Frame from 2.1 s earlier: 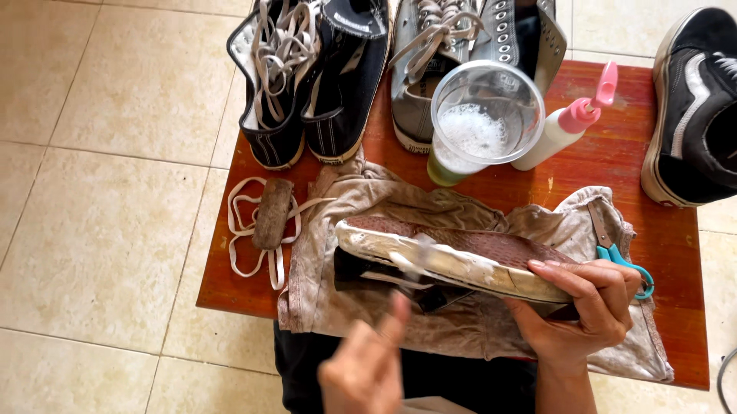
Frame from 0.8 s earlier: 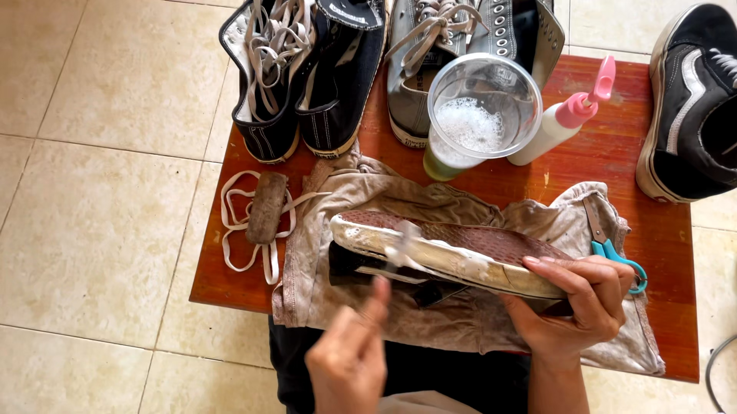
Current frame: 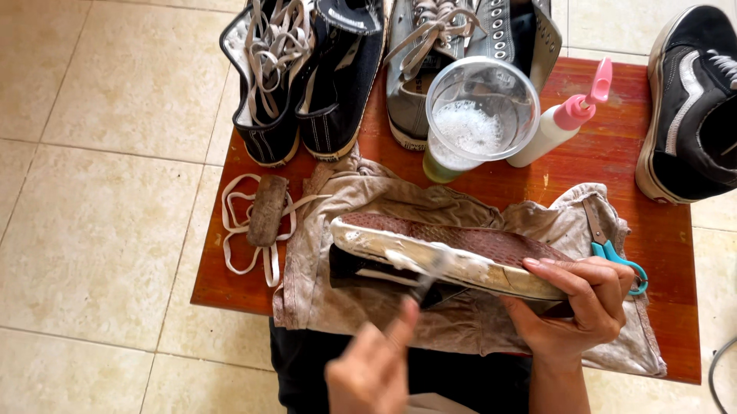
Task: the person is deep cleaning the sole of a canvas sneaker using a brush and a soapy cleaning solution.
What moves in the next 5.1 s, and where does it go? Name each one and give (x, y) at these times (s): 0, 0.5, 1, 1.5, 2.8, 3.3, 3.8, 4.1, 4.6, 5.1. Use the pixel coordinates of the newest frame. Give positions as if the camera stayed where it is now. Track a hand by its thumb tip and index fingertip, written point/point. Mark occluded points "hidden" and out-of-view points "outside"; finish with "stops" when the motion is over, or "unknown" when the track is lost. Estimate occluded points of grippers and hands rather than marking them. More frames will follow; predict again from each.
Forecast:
black canvas sneaker with white stripe and brown sole: (447, 263) (446, 264) (444, 264) (446, 262) (446, 261) (447, 265) (441, 249) stops
clear plastic toothbrush: (417, 296) (422, 300) (380, 270) (390, 275) (450, 312) (398, 279) (415, 290) (422, 300) (432, 291) (432, 285)
left hand: (398, 336)/(408, 306) (401, 339)/(414, 312) (372, 314)/(373, 282) (372, 317)/(381, 286) (420, 349)/(443, 322) (382, 320)/(392, 291) (411, 329)/(404, 299) (418, 319)/(416, 304) (423, 311)/(427, 295) (430, 315)/(429, 291)
right hand: (496, 277)/(532, 264) (493, 278)/(529, 265) (495, 275)/(528, 265) (497, 278)/(530, 263) (494, 277)/(529, 264) (496, 277)/(531, 264) (495, 258)/(526, 227) (498, 259)/(528, 225) (499, 271)/(545, 243) (438, 314)/(411, 290)

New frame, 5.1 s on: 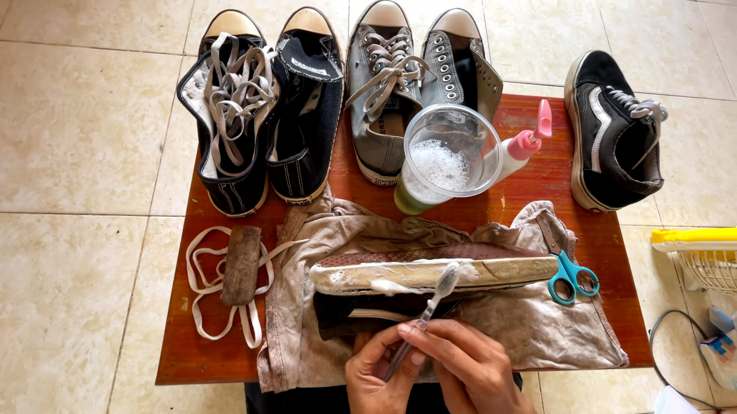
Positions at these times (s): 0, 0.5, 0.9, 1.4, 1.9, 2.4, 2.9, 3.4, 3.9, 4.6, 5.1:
black canvas sneaker with white stripe and brown sole: (426, 284) (425, 281) (429, 284) (427, 283) (427, 279) (428, 285) (420, 285) (420, 290) (411, 302) (417, 304) (408, 302)
clear plastic toothbrush: (421, 321) (501, 291) (537, 210) (504, 146) (536, 173) (537, 217) (538, 223) (538, 321) (520, 316) (511, 319) (478, 334)
left hand: (423, 351)/(416, 325) (416, 346)/(406, 317) (416, 331)/(417, 328) (410, 330)/(413, 325) (412, 329)/(414, 327) (408, 337)/(387, 361) (403, 343)/(369, 364) (418, 335)/(397, 294) (416, 336)/(396, 309) (425, 341)/(410, 320) (408, 341)/(383, 309)
right hand: (435, 351)/(405, 330) (477, 323)/(485, 305) (567, 220)/(582, 208) (507, 152)/(507, 139) (587, 183)/(585, 186) (579, 247)/(582, 264) (546, 234)/(555, 226) (542, 347)/(552, 326) (524, 345)/(529, 313) (513, 352)/(523, 321) (486, 363)/(488, 330)

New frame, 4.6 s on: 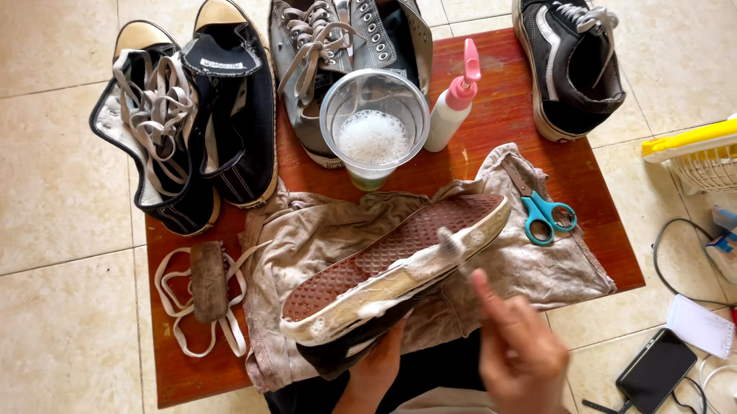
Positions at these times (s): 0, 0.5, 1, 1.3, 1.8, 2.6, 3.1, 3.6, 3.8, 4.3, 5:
clear plastic toothbrush: (476, 277) (447, 298) (475, 278) (483, 275) (483, 274) (432, 311) (467, 277) (423, 309) (468, 274) (421, 306) (446, 288)
left hand: (409, 312)/(388, 297) (394, 316)/(363, 291) (395, 315)/(374, 291) (396, 314)/(372, 290) (395, 317)/(373, 294) (392, 314)/(370, 289) (397, 317)/(377, 293) (392, 311)/(368, 288) (395, 314)/(374, 292) (394, 312)/(370, 286) (392, 312)/(365, 287)
right hand: (485, 307)/(484, 277) (462, 324)/(454, 293) (486, 309)/(482, 280) (486, 306)/(490, 277) (485, 303)/(492, 275) (442, 334)/(437, 305) (476, 306)/(476, 275) (441, 336)/(429, 302) (476, 308)/(479, 275) (440, 337)/(429, 301) (463, 323)/(452, 286)

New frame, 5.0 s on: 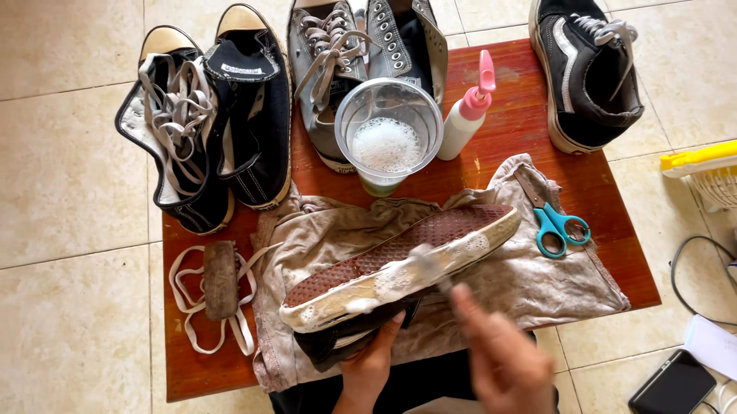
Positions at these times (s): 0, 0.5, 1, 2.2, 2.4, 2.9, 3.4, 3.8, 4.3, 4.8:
clear plastic toothbrush: (455, 294) (453, 302) (484, 279) (443, 309) (491, 279) (439, 312) (485, 282) (455, 299) (468, 286) (481, 282)
right hand: (470, 331)/(462, 293) (464, 334)/(460, 297) (490, 311)/(495, 277) (454, 338)/(449, 304) (495, 307)/(502, 278) (453, 340)/(444, 308) (490, 312)/(497, 280) (468, 331)/(460, 295) (484, 321)/(479, 285) (487, 317)/(491, 283)

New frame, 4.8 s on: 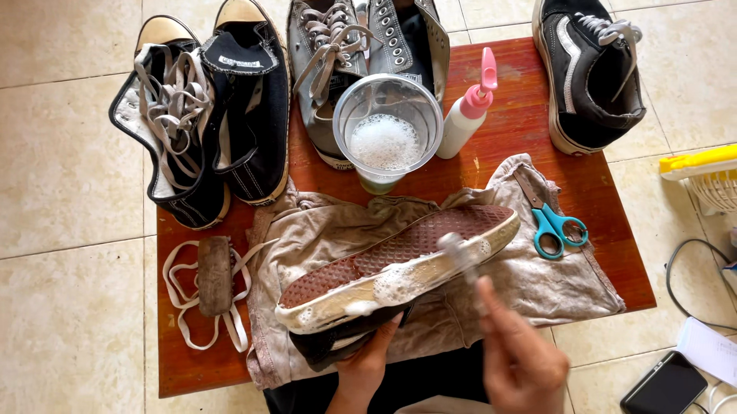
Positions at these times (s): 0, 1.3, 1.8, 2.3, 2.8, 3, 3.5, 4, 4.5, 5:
clear plastic toothbrush: (478, 285) (489, 282) (446, 309) (491, 278) (457, 305) (484, 287) (484, 282) (464, 295) (482, 283) (472, 294)
left hand: (399, 317)/(377, 290) (401, 318)/(381, 292) (398, 318)/(373, 292) (398, 319)/(378, 295) (393, 319)/(370, 297) (390, 317)/(366, 293) (390, 321)/(351, 291) stops
right hand: (484, 320)/(488, 287) (491, 316)/(503, 286) (460, 339)/(456, 305) (494, 311)/(503, 282) (469, 335)/(463, 301) (491, 321)/(497, 289) (494, 315)/(494, 286) (473, 323)/(468, 295) (490, 312)/(492, 287) (479, 328)/(480, 293)

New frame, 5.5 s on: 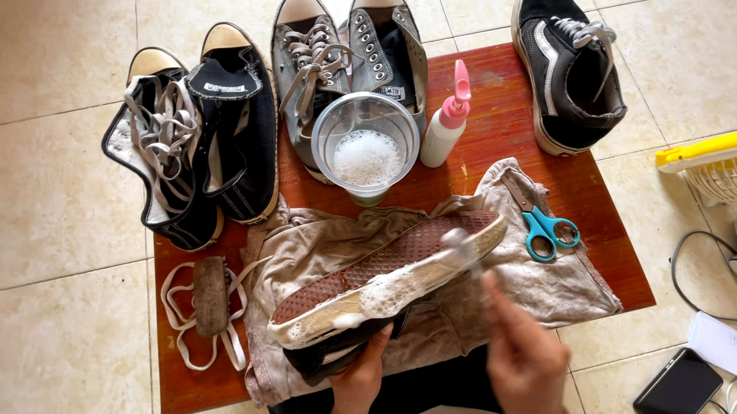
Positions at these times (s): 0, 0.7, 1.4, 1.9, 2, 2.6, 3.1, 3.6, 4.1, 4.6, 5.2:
black canvas sneaker with white stripe and brown sole: (385, 291) (386, 291) (388, 290) (383, 291) (386, 291) (384, 290) (385, 291) (382, 291) (384, 292) (380, 291) (341, 300)
clear plastic toothbrush: (483, 281) (487, 277) (488, 277) (435, 316) (469, 288) (451, 311) (487, 279) (443, 310) (493, 275) (446, 311) (415, 316)
left hand: (387, 327)/(351, 302) (389, 327)/(361, 303) (391, 327)/(369, 304) (386, 324)/(358, 301) (387, 327)/(354, 300) (384, 325)/(345, 299) (389, 327)/(368, 305) (382, 326)/(341, 300) (385, 327)/(352, 304) (381, 326)/(336, 299) (342, 334)/(297, 308)
right hand: (492, 313)/(494, 284) (490, 311)/(501, 280) (494, 308)/(499, 277) (451, 341)/(441, 310) (479, 320)/(479, 288) (460, 336)/(456, 305) (491, 307)/(498, 280) (459, 340)/(450, 303) (496, 308)/(504, 278) (459, 341)/(454, 305) (430, 346)/(423, 311)

